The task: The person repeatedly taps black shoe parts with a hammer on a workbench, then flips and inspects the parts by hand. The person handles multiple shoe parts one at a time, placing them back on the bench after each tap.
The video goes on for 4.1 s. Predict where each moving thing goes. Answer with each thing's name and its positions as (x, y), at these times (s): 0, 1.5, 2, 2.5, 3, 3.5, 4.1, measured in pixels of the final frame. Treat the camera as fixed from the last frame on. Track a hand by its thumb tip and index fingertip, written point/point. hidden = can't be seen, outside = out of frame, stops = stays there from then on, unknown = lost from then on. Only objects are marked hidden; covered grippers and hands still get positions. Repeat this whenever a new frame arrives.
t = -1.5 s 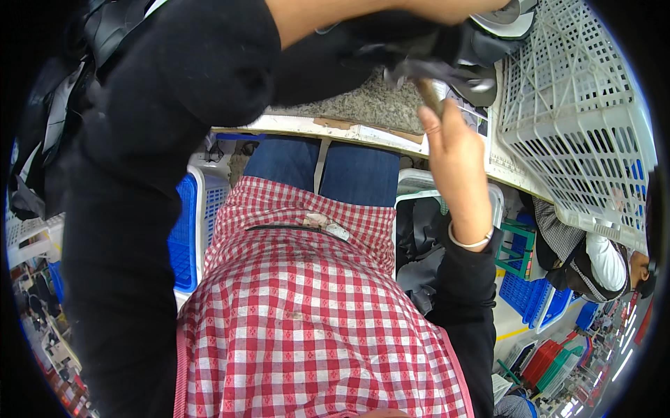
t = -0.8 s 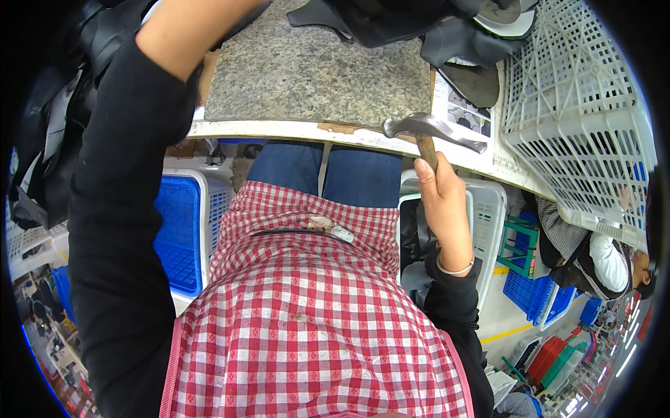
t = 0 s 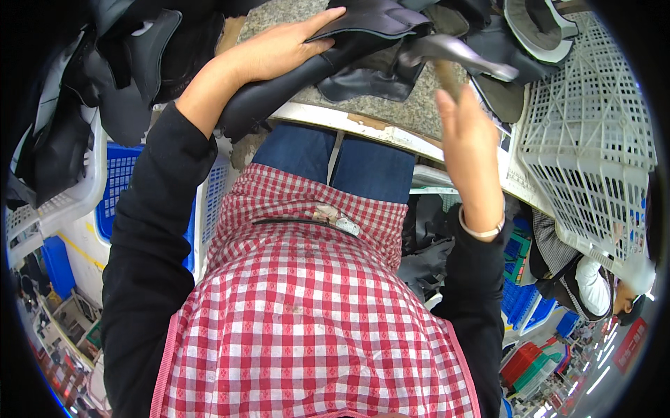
metal hammer with wooden handle: (447, 73) (414, 147) (419, 130) (470, 115) (449, 101) (474, 106) (454, 121)
black leather shoe upper: hidden outside outside (451, 80) (441, 80) (446, 78) (449, 77)
right hand: (436, 91)/(450, 102) (406, 157)/(409, 163) (413, 149)/(418, 152) (464, 138)/(469, 139) (436, 117)/(450, 122) (460, 118)/(475, 130) (447, 139)/(455, 144)

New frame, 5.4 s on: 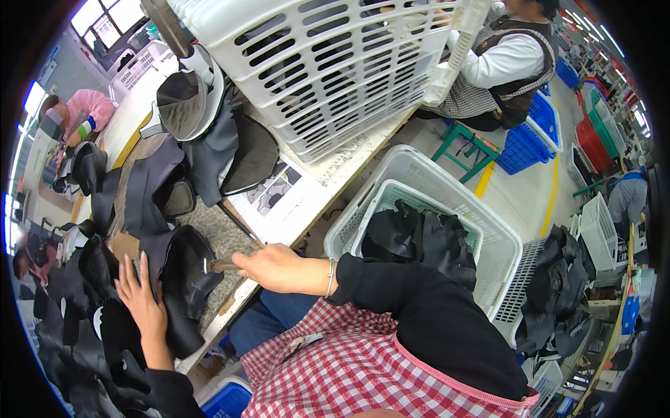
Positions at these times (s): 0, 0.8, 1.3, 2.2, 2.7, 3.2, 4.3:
metal hammer with wooden handle: (219, 266) (208, 240) (202, 265) (252, 286) (273, 301) (270, 319) (227, 261)
black leather shoe upper: (176, 280) (197, 257) (206, 259) (162, 227) (85, 218) (85, 218) hidden
black leather shoe upper: hidden hidden hidden hidden hidden (67, 325) (176, 252)
left hand: (152, 282)/(141, 252) (174, 280)/(158, 259) (177, 283)/(159, 262) (124, 286)/(93, 262) (96, 380)/(85, 375) (71, 332)/(54, 315) (182, 299)/(161, 276)
right hand: (242, 274)/(245, 262) (227, 259)/(239, 250) (210, 270)/(218, 256) (256, 299)/(271, 297) (282, 311)/(294, 303) (278, 331)/(290, 320) (240, 270)/(254, 261)

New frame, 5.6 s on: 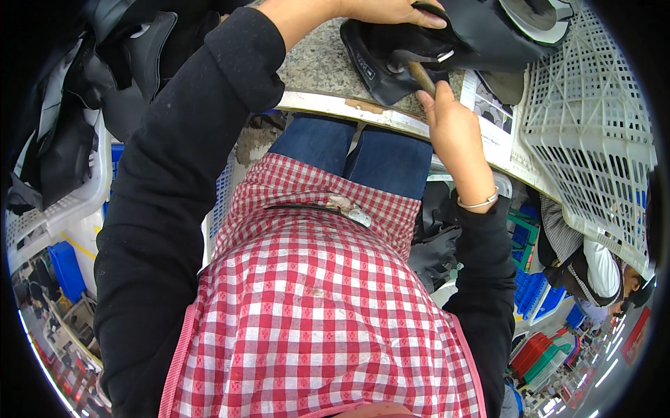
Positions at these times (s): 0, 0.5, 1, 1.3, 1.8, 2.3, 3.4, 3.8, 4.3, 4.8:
metal hammer with wooden handle: (419, 73) (463, 74) (457, 81) (482, 86) (451, 108) (498, 89) (434, 86) (461, 65) (407, 64) (444, 124)
black leather shoe upper: (429, 47) (423, 48) (426, 51) (422, 53) (427, 58) (369, 5) (412, 39) (355, 44) (362, 49) (388, 28)
left hand: (440, 28)/(436, 21) (447, 21)/(432, 15) (445, 16)/(416, 9) (445, 17)/(415, 11) (380, 37)/(377, 3) outside (383, 23)/(426, 3) (349, 29)/(351, 14) (354, 31)/(354, 9) (360, 1)/outside
right hand: (422, 96)/(440, 102) (438, 97)/(455, 104) (444, 106)/(461, 111) (454, 107)/(468, 115) (446, 126)/(458, 131) (476, 125)/(488, 125) (430, 106)/(444, 112) (452, 87)/(466, 98) (410, 85)/(432, 91) (423, 134)/(430, 122)

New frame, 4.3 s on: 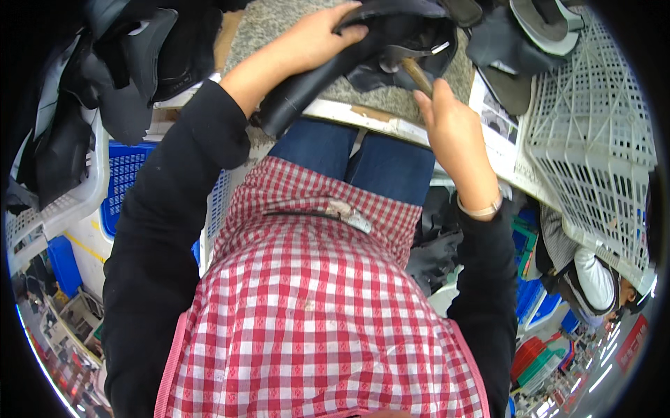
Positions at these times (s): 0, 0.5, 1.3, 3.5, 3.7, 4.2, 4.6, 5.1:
metal hammer with wooden handle: (414, 70) (450, 134) (413, 157) (443, 90) (448, 104) (509, 94) (449, 113) (470, 106)
black leather shoe upper: (366, 50) (395, 30) hidden hidden hidden hidden hidden hidden
black leather shoe upper: hidden hidden hidden (432, 46) (431, 47) (420, 56) (411, 63) (438, 67)
left hand: (360, 32)/(360, 9) (367, 2)/outside unknown
right hand: (416, 92)/(438, 98) (428, 144)/(435, 131) (410, 181)/(418, 185) (446, 110)/(460, 116) (441, 123)/(452, 128) (483, 133)/(492, 135) (441, 133)/(454, 139) (463, 127)/(473, 134)

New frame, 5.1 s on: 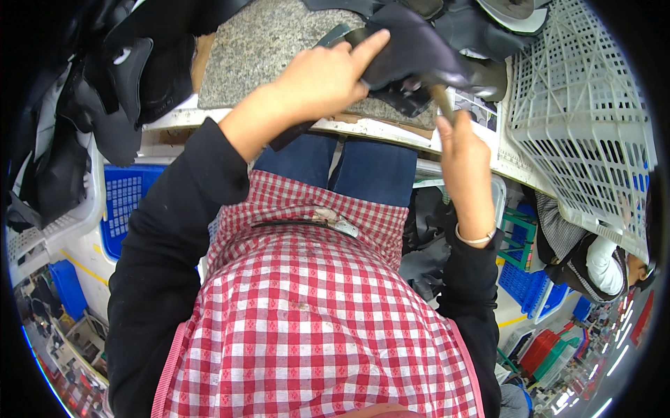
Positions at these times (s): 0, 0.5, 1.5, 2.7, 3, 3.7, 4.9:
metal hammer with wooden handle: (441, 98) (433, 104) (413, 123) (406, 102) (379, 74) (374, 61) (463, 85)
black leather shoe upper: (398, 63) (369, 64) hidden hidden hidden hidden hidden
black leather shoe upper: (147, 78) (147, 78) (147, 78) (385, 42) (377, 50) (375, 43) outside
left hand: (358, 82)/(383, 35) (361, 58)/(373, 19) unknown
right hand: (436, 120)/(448, 126) (438, 122)/(454, 129) (406, 145)/(415, 146) (411, 135)/(420, 134) (373, 98)/(393, 96) (378, 84)/(398, 81) (446, 131)/(459, 120)

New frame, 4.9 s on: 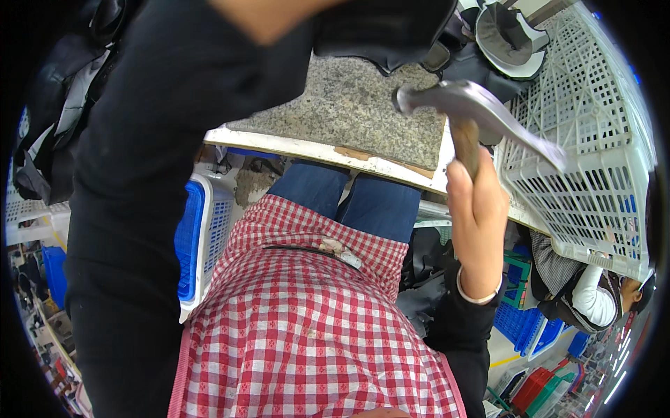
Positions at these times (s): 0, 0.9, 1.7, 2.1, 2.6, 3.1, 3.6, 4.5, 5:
metal hammer with wooden handle: (464, 131) (408, 121) (400, 105) (403, 176) (405, 202) (406, 228) (444, 273) (356, 198) (347, 219)
black leather shoe upper: (377, 26) (356, 94) (335, 107) (307, 123) outside stops
left hand: outside (333, 104)/(370, 52) (330, 93)/(339, 44) (276, 70)/(285, 36) (556, 256)/(558, 250) (558, 365)/outside (398, 175)/(404, 157) (124, 96)/(118, 100) unknown
right hand: (447, 170)/(458, 161) (407, 143)/(423, 149) (399, 129)/(415, 134) (399, 194)/(409, 196) (375, 214)/(376, 218) (399, 253)/(399, 255) (423, 290)/(424, 291) (342, 223)/(335, 222) (339, 241)/(325, 225)

